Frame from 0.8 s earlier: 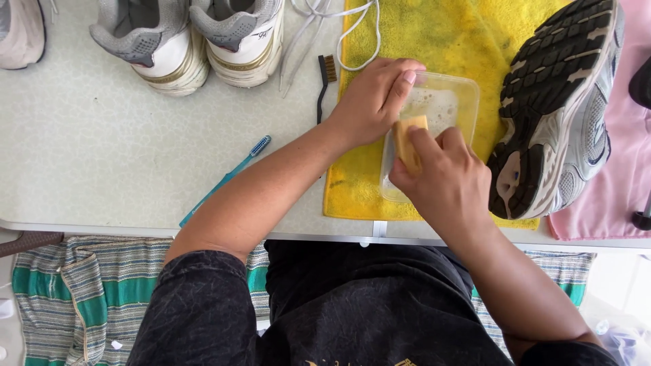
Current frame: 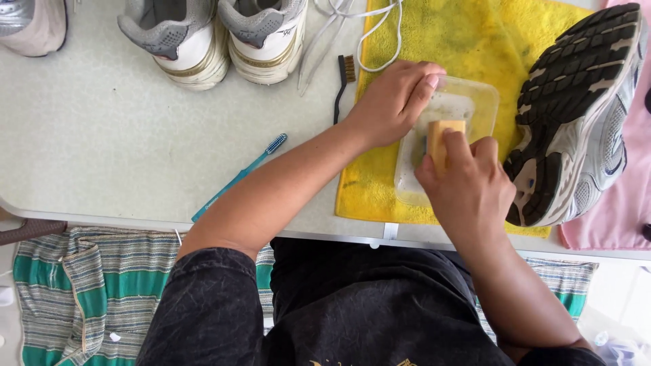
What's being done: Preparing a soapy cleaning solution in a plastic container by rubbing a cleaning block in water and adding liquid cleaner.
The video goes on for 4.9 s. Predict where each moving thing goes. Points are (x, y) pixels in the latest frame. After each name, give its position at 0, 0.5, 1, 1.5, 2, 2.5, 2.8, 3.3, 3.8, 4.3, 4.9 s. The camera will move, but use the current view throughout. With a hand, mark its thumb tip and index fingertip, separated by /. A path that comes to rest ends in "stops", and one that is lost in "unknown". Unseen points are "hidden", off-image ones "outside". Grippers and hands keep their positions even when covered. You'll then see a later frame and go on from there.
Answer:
wooden scrub brush with blue bristles: (446, 145) (450, 112) (433, 141) (448, 140) (545, 120) (474, 130) (440, 120) (440, 139) (451, 117) (439, 147) (437, 141)
right hand: (432, 152)/(452, 140) (430, 136)/(451, 111) (422, 152)/(441, 130) (438, 156)/(460, 130) (530, 136)/(614, 97) (466, 140)/(501, 94) (425, 137)/(446, 121) (428, 150)/(451, 133) (429, 138)/(451, 127) (428, 153)/(449, 147) (425, 151)/(445, 146)

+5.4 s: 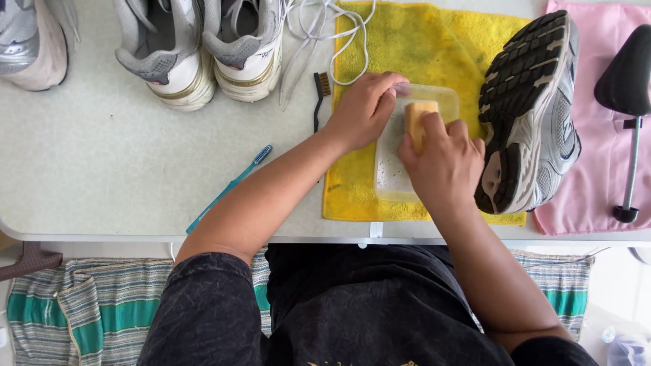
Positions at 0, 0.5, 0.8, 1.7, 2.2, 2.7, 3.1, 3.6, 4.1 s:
wooden scrub brush with blue bristles: (422, 125) (468, 127) (507, 112) (410, 145) (426, 121) (404, 131) (412, 139) (422, 117) (402, 139)
right hand: (404, 141)/(422, 124) (465, 134)/(512, 99) (490, 127)/(547, 92) (400, 152)/(423, 144) (410, 128)/(433, 123) (390, 137)/(416, 134) (400, 142)/(425, 137) (405, 128)/(428, 125) (393, 149)/(412, 132)

